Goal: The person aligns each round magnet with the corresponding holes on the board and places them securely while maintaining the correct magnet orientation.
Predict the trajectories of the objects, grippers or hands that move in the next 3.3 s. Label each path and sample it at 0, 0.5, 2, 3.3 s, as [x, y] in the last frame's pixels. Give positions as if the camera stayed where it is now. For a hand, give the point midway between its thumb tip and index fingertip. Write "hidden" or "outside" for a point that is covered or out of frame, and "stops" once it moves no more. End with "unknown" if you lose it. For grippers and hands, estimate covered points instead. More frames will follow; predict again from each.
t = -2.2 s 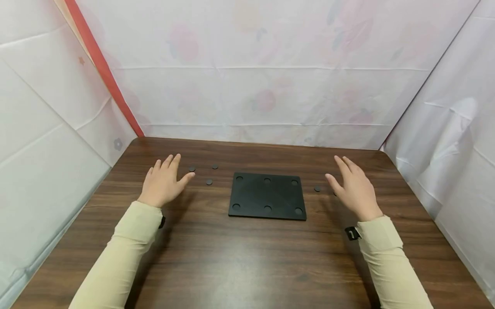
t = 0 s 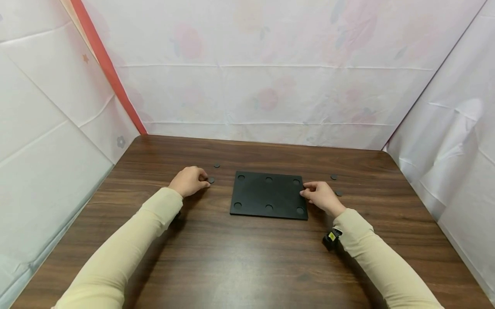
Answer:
small round gray magnet: [211, 180] [211, 181] [211, 180] [222, 173]
left hand: [201, 182] [202, 183] [203, 182] [215, 173]

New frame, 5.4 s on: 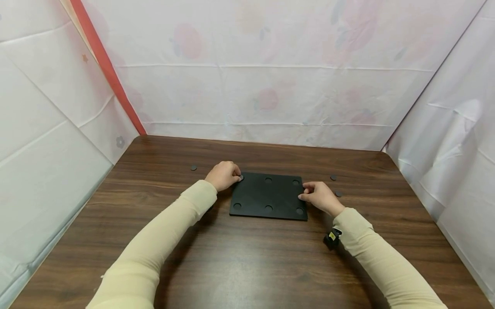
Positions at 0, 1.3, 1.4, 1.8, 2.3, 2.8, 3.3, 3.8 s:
left hand: [234, 178] [235, 178] [235, 178] [235, 179] [232, 174] [223, 167] [205, 163] [192, 161]

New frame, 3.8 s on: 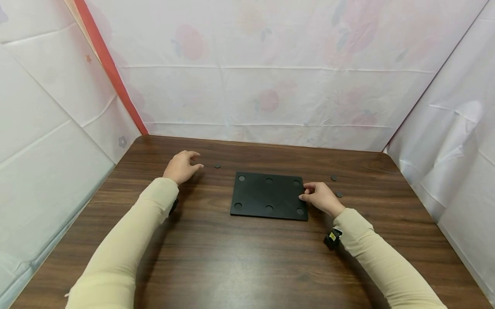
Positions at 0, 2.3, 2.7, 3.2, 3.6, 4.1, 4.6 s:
small round gray magnet: hidden [195, 169] [196, 170] [200, 171] [206, 174] [212, 177] [219, 181]
left hand: [194, 161] [187, 168] [187, 168] [191, 170] [197, 173] [203, 176] [211, 181]

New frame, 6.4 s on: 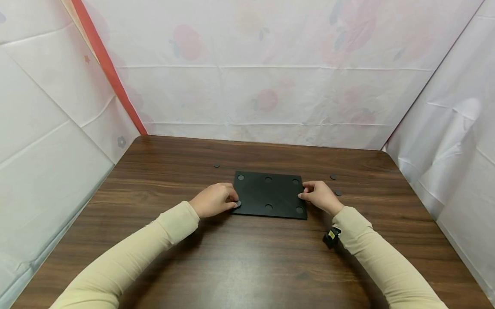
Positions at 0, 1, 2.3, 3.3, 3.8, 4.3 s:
left hand: [231, 206] [232, 207] [231, 207] [231, 204] [229, 188] [221, 169]

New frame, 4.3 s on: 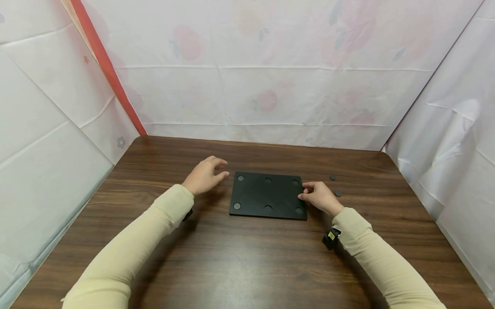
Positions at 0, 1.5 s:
left hand: [221, 170] [209, 160]

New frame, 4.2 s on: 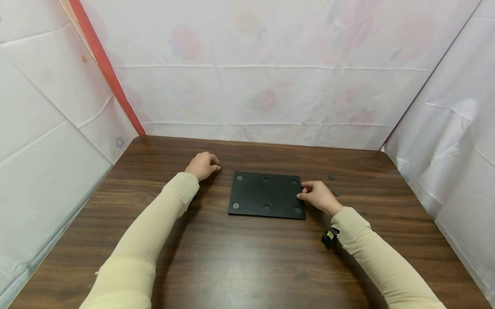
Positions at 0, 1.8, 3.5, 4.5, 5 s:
small round gray magnet: [219, 167] [256, 174] [268, 178] stops
left hand: [212, 167] [250, 176] [262, 178] stops

